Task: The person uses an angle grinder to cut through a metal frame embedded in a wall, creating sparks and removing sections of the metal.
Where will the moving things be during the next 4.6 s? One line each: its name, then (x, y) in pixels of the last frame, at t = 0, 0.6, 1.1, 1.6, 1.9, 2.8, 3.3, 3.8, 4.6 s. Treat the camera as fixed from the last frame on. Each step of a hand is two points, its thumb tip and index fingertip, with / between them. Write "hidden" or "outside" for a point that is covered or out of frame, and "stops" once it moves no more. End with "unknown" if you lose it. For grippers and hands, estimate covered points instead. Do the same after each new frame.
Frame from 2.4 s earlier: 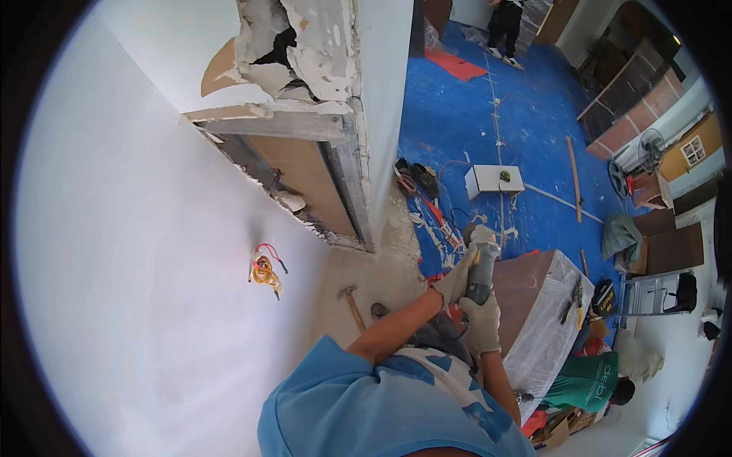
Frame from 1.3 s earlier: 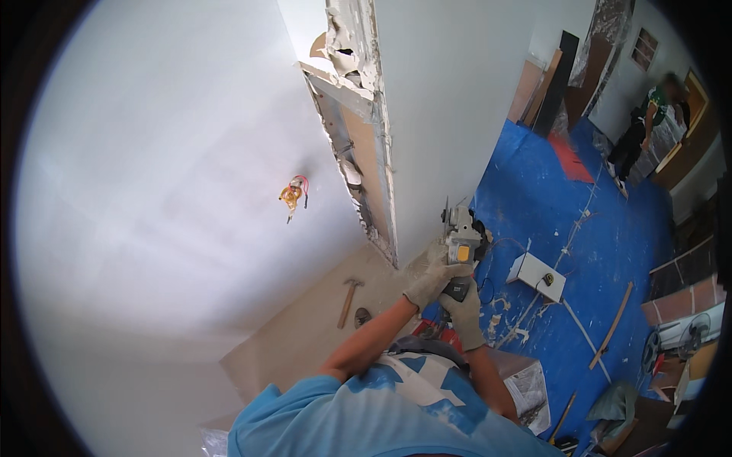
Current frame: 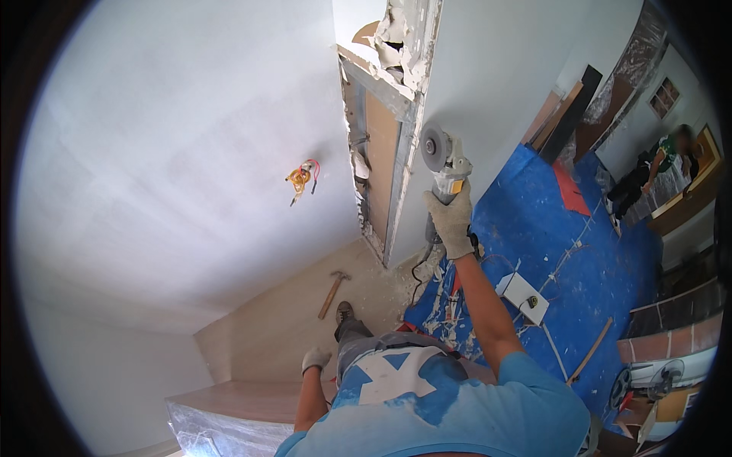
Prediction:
left hand: (333, 353)/(322, 350) (326, 353)/(321, 353) (323, 363)/(321, 363) stops

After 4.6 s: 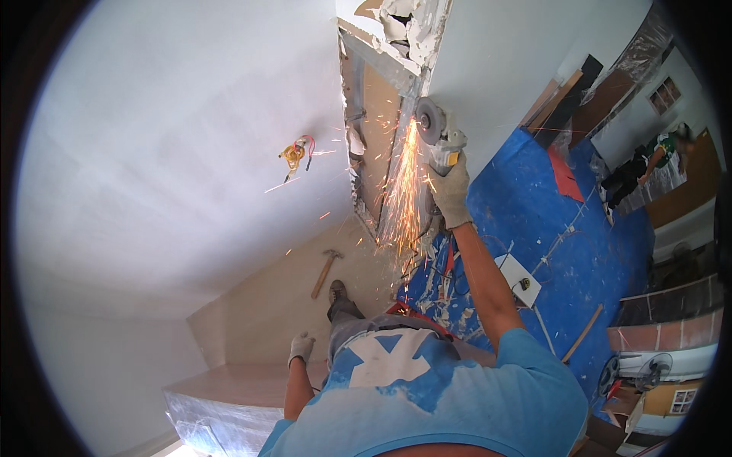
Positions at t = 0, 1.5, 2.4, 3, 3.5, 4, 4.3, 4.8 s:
grey angle grinder with yellow label: (441, 157) (437, 165) (435, 171) (437, 164) stops
right hand: (424, 167)/(449, 148) (422, 173)/(447, 155) (419, 180)/(444, 162) (424, 172)/(449, 153) stops

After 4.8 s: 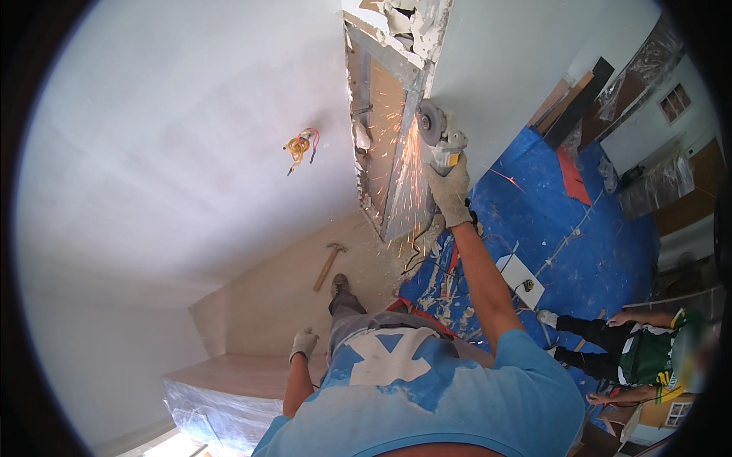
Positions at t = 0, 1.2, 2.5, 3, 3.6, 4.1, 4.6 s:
grey angle grinder with yellow label: (443, 158) (444, 162) (443, 168) (441, 174) (440, 174) (456, 170) (480, 212)
left hand: (317, 337)/(312, 328) (315, 330)/(310, 322) (314, 336)/(309, 327) (313, 333)/(309, 326) (313, 333)/(309, 324) (316, 323)/(314, 316) (400, 123)/(400, 108)
right hand: (426, 166)/(452, 148) (428, 168)/(452, 151) (425, 173)/(448, 155) (427, 180)/(449, 164) (425, 182)/(448, 164) (437, 178)/(459, 162) (464, 215)/(486, 204)

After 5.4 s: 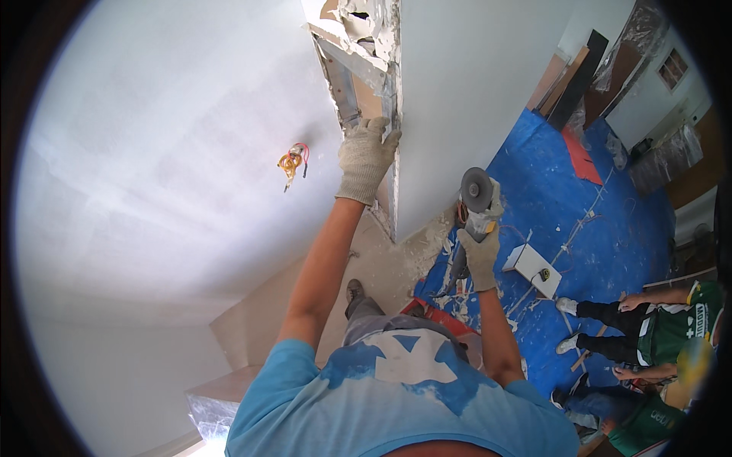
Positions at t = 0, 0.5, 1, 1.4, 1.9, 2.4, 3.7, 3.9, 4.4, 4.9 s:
grey angle grinder with yellow label: (478, 223) (479, 226) (459, 217) (436, 185) (432, 177) (432, 176) (435, 181) (433, 175) stops
left hand: (395, 132)/(384, 120) (388, 126)/(376, 123) (333, 116)/(329, 118) (332, 333)/(330, 336) (327, 354)/(330, 359) (320, 344)/(322, 346) stops
right hand: (460, 232)/(482, 213) (463, 234)/(483, 219) (444, 226)/(461, 207) (421, 195)/(441, 175) (421, 187)/(441, 166) (419, 185)/(441, 164) (420, 190)/(443, 169) (419, 185)/(440, 163) stops

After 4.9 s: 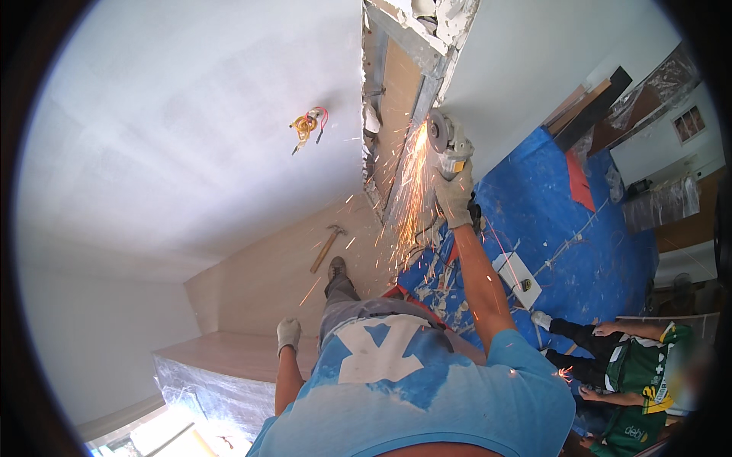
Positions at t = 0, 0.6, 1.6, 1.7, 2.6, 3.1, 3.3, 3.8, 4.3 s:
grey angle grinder with yellow label: (451, 165) (451, 167) (461, 228) (457, 225) (416, 214) (417, 190) (413, 186) (417, 184) (425, 186)
left hand: (296, 321)/(299, 320) (296, 322)/(298, 319) (444, 281)/(449, 263) (444, 283)/(443, 258) (418, 265)/(411, 243) (274, 303)/(269, 303) (266, 317)/(264, 319) (283, 280)/(285, 281) (278, 298)/(278, 302)
right hand: (434, 169)/(459, 153) (435, 170)/(460, 155) (459, 236)/(448, 224) (453, 234)/(440, 222) (396, 230)/(424, 209) (399, 191)/(426, 179) (396, 188)/(424, 177) (398, 184)/(424, 175) (405, 190)/(432, 177)

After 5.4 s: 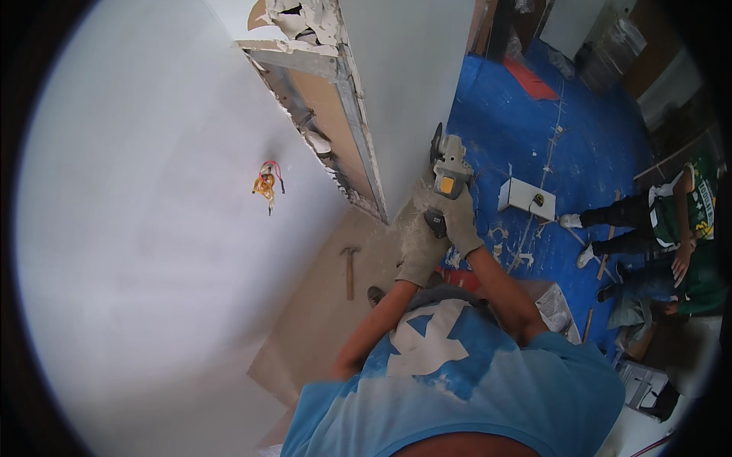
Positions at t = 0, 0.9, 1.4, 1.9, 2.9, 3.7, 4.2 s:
grey angle grinder with yellow label: (446, 184) (410, 147) stops
left hand: (453, 234)/(434, 217) (388, 328)/(379, 328) (385, 360)/(380, 360) (381, 356)/(374, 355) stops
right hand: (432, 197)/(442, 182) (403, 163)/(410, 141) (401, 160)/(408, 137) (396, 154)/(402, 131) (397, 158)/(405, 136) stops

